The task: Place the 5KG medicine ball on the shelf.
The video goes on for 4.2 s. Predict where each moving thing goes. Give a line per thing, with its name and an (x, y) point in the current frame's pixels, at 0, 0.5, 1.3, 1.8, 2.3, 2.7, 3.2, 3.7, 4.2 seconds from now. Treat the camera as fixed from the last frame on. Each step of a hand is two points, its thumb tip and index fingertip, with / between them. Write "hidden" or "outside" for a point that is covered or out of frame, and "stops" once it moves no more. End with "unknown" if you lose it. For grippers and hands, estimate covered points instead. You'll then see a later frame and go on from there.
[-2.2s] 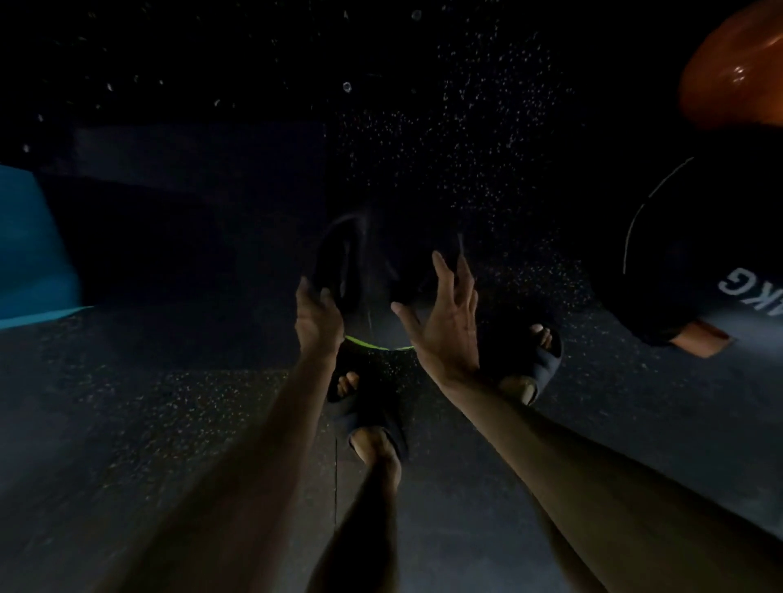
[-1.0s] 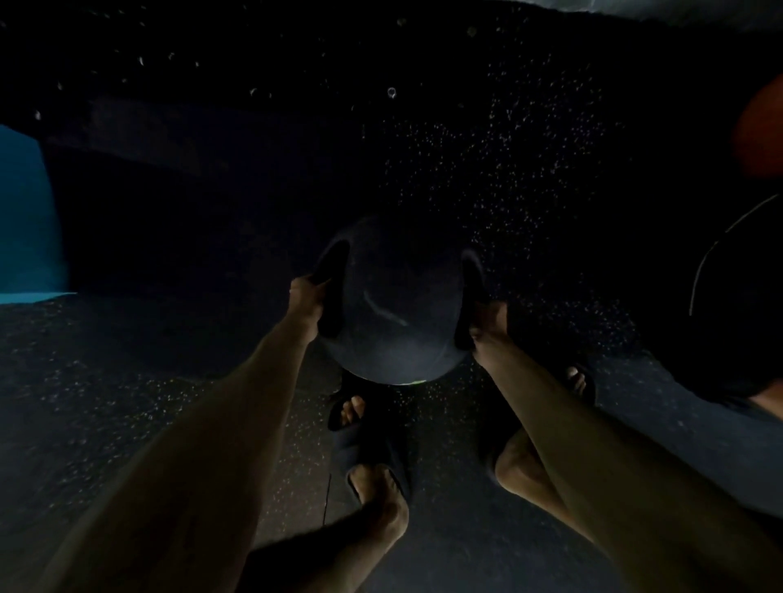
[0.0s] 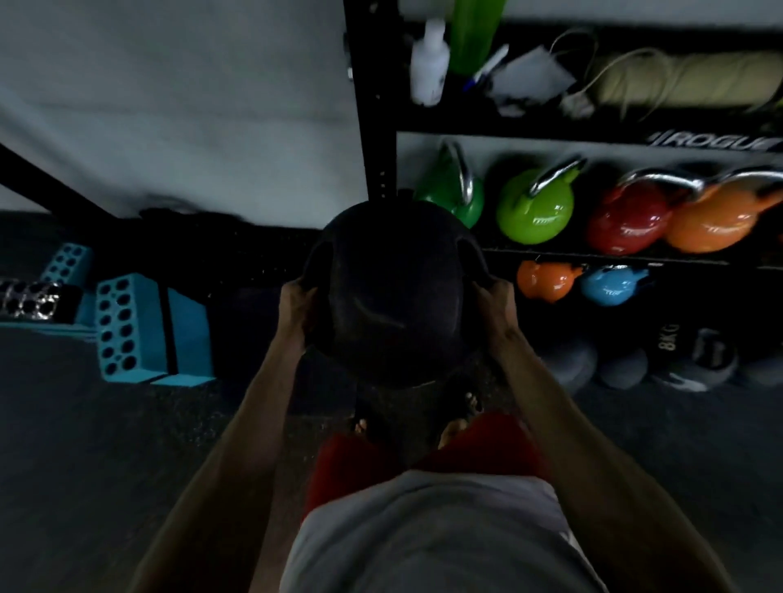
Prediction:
black two-handled medicine ball with green markings: (395, 291) outside hidden hidden hidden hidden hidden hidden hidden
left hand: (329, 278)/(328, 292) (315, 49)/(299, 49) unknown
right hand: (464, 275)/(463, 286) (597, 30)/(614, 42) unknown

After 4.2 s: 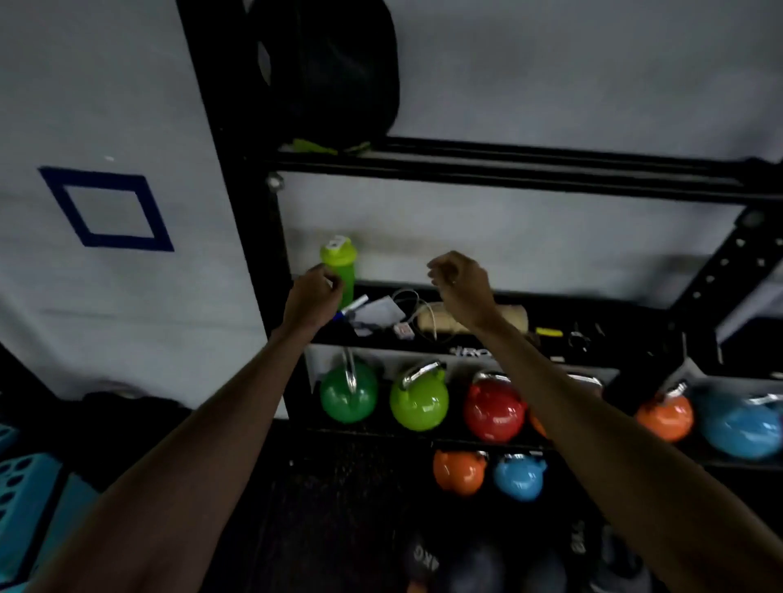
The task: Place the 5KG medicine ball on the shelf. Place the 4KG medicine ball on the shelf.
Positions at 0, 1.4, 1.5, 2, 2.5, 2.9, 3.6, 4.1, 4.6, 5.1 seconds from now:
large black 4KG wall ball with orange tabs: (453, 556) (453, 556) (448, 546) (448, 552) (455, 545) (494, 472) (582, 231) (576, 27) (545, 29) (538, 38)
left hand: (343, 288)/(340, 297) (402, 529)/(387, 525) (400, 529)/(388, 526) (402, 528)/(408, 533) (390, 520)/(392, 523) (401, 440)/(409, 436) (414, 149)/(440, 167) outside outside (463, 1)/outside
right hand: (440, 282)/(433, 282) (502, 547)/(502, 547) (502, 545)/(501, 544) (504, 554)/(498, 551) (528, 548)/(520, 541) (599, 471)/(582, 456) outside/(720, 198) outside outside (631, 14)/outside

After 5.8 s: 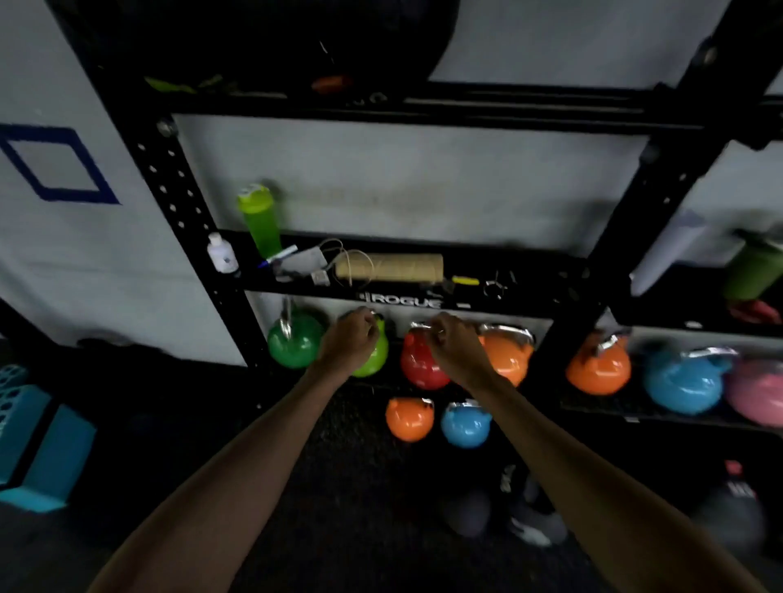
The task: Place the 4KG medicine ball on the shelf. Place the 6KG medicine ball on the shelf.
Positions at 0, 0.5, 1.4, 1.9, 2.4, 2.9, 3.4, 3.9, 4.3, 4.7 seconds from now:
small black slam ball: (465, 507) (465, 507) (465, 507) (460, 497) (465, 512) (490, 462) (510, 320) (579, 61) outside (537, 23)
left hand: (377, 332)/(376, 331) (460, 503)/(454, 509) (456, 494)/(439, 493) (455, 476)/(437, 472) (454, 489)/(439, 491) (471, 428)/(448, 434) (465, 266)/(444, 279) outside/(456, 16) outside (525, 17)/outside
right hand: (427, 338)/(427, 337) (518, 501)/(516, 494) (485, 513)/(488, 524) (482, 495)/(479, 499) (491, 503)/(489, 510) (533, 443)/(521, 450) (574, 290)/(557, 288) (665, 22)/(667, 14) outside (550, 40)/(584, 1)

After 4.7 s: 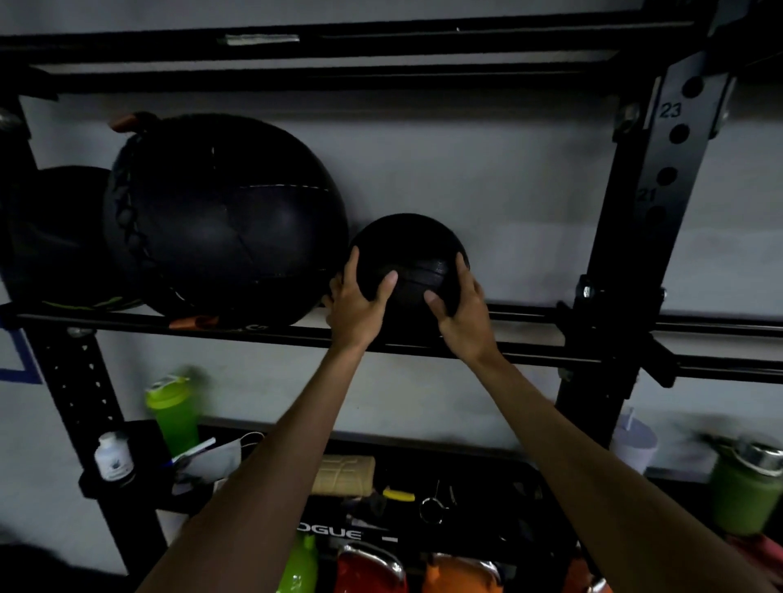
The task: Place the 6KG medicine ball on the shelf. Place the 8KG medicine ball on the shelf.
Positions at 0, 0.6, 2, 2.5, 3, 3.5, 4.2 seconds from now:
left hand: (395, 271)/(354, 248) (419, 443)/(413, 426) outside outside outside outside outside
right hand: (422, 290)/(457, 255) (465, 459)/(465, 435) outside outside outside outside outside

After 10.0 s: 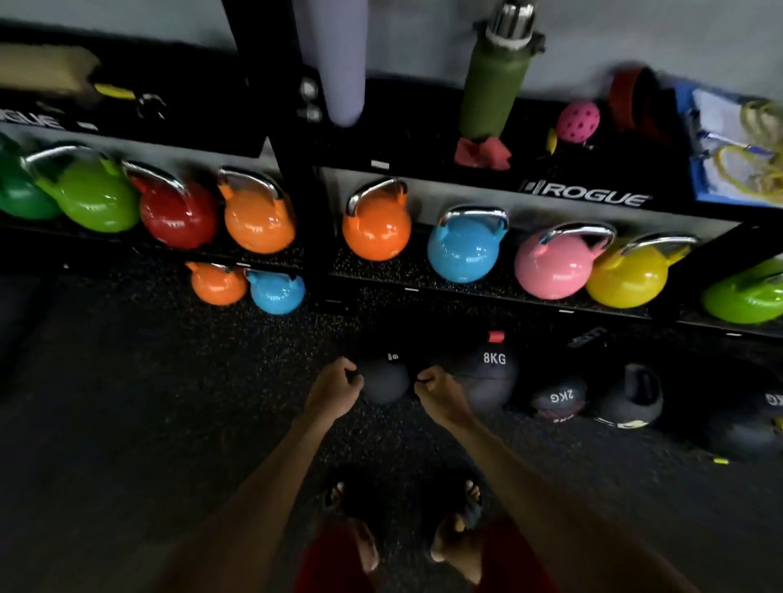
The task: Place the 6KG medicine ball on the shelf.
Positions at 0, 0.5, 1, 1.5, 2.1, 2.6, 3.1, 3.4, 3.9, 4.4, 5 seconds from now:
small black 6KG slam ball: (383, 377) (383, 377) (384, 374) (385, 409) (392, 430) (430, 258) hidden hidden hidden hidden outside
left hand: (361, 376)/(354, 371) (374, 372)/(355, 373) (376, 356)/(361, 352) (372, 393)/(359, 394) (350, 414)/(340, 411) (307, 210)/(294, 190) unknown
right hand: (419, 383)/(418, 379) (404, 389)/(405, 400) (407, 373)/(397, 377) (410, 408)/(401, 411) (442, 413)/(437, 406) (583, 236)/(526, 215) unknown

